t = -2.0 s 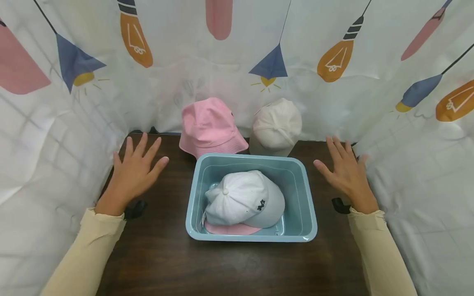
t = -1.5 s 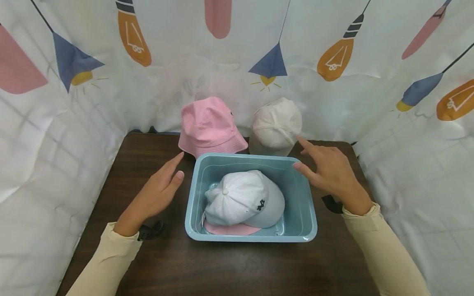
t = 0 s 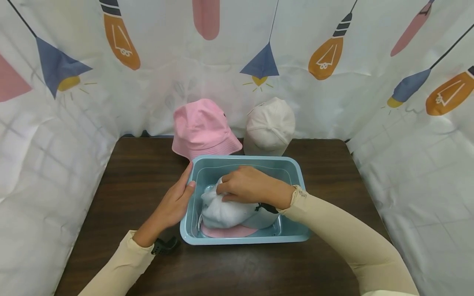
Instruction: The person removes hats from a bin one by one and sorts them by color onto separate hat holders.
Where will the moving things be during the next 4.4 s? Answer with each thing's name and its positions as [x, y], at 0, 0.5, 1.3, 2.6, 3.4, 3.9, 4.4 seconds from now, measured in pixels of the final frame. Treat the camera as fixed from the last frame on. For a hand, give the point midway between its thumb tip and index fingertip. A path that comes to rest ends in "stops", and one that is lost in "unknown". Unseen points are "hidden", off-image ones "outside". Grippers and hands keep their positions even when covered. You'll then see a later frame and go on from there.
white baseball cap with black logo: [236, 206] [237, 206] [238, 203] [248, 188] [262, 164] [275, 139] [286, 117]
right hand: [215, 201] [223, 196] [227, 189] [257, 168] [277, 141] [296, 106] [306, 75]

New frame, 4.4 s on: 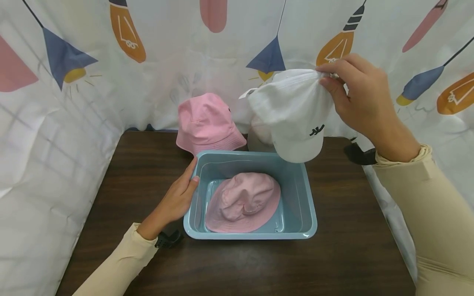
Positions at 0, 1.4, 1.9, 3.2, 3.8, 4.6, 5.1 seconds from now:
white baseball cap with black logo: [293, 113] [278, 112] [276, 118] [275, 123] [277, 123] stops
right hand: [316, 70] [289, 76] [280, 87] [276, 102] [306, 96] [305, 141] [296, 150]

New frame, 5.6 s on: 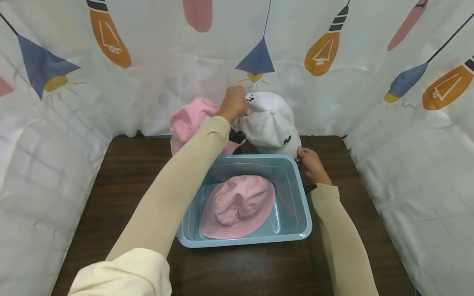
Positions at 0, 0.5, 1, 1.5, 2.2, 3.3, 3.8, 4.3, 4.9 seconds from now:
white baseball cap with black logo: [270, 123] [267, 124] [268, 124] [257, 122] stops
left hand: [237, 102] [236, 104] [236, 105] [237, 86] [188, 128] [176, 174] stops
right hand: [291, 150] [285, 150] [289, 150] [307, 122] [264, 148] [231, 194] [232, 197] [233, 194] [233, 188]

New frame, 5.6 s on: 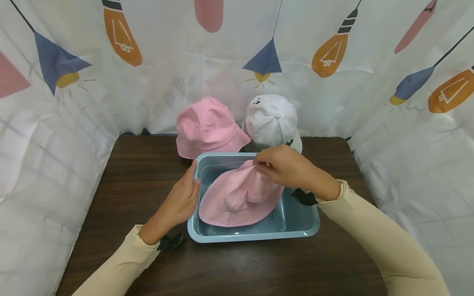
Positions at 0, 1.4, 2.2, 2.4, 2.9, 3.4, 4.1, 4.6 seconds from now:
pink bucket hat: [241, 196] [216, 112] [195, 111] [196, 114] [202, 123] [207, 122] stops
left hand: [189, 170] [189, 170] [189, 171] [189, 170] [189, 170] [162, 145] [161, 126] [164, 127]
right hand: [249, 169] [225, 68] [189, 73] [190, 77] [194, 93] [219, 97] [236, 134] [236, 136]

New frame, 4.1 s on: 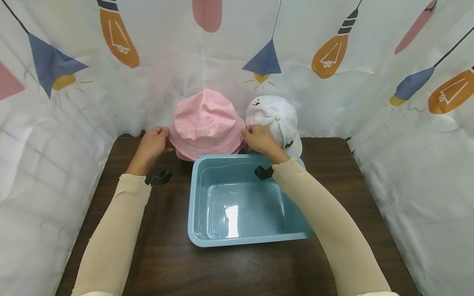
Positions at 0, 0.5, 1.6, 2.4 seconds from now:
left hand: [159, 128] [162, 129] [168, 134] [169, 143]
right hand: [235, 135] [235, 138] [234, 140] [226, 113]

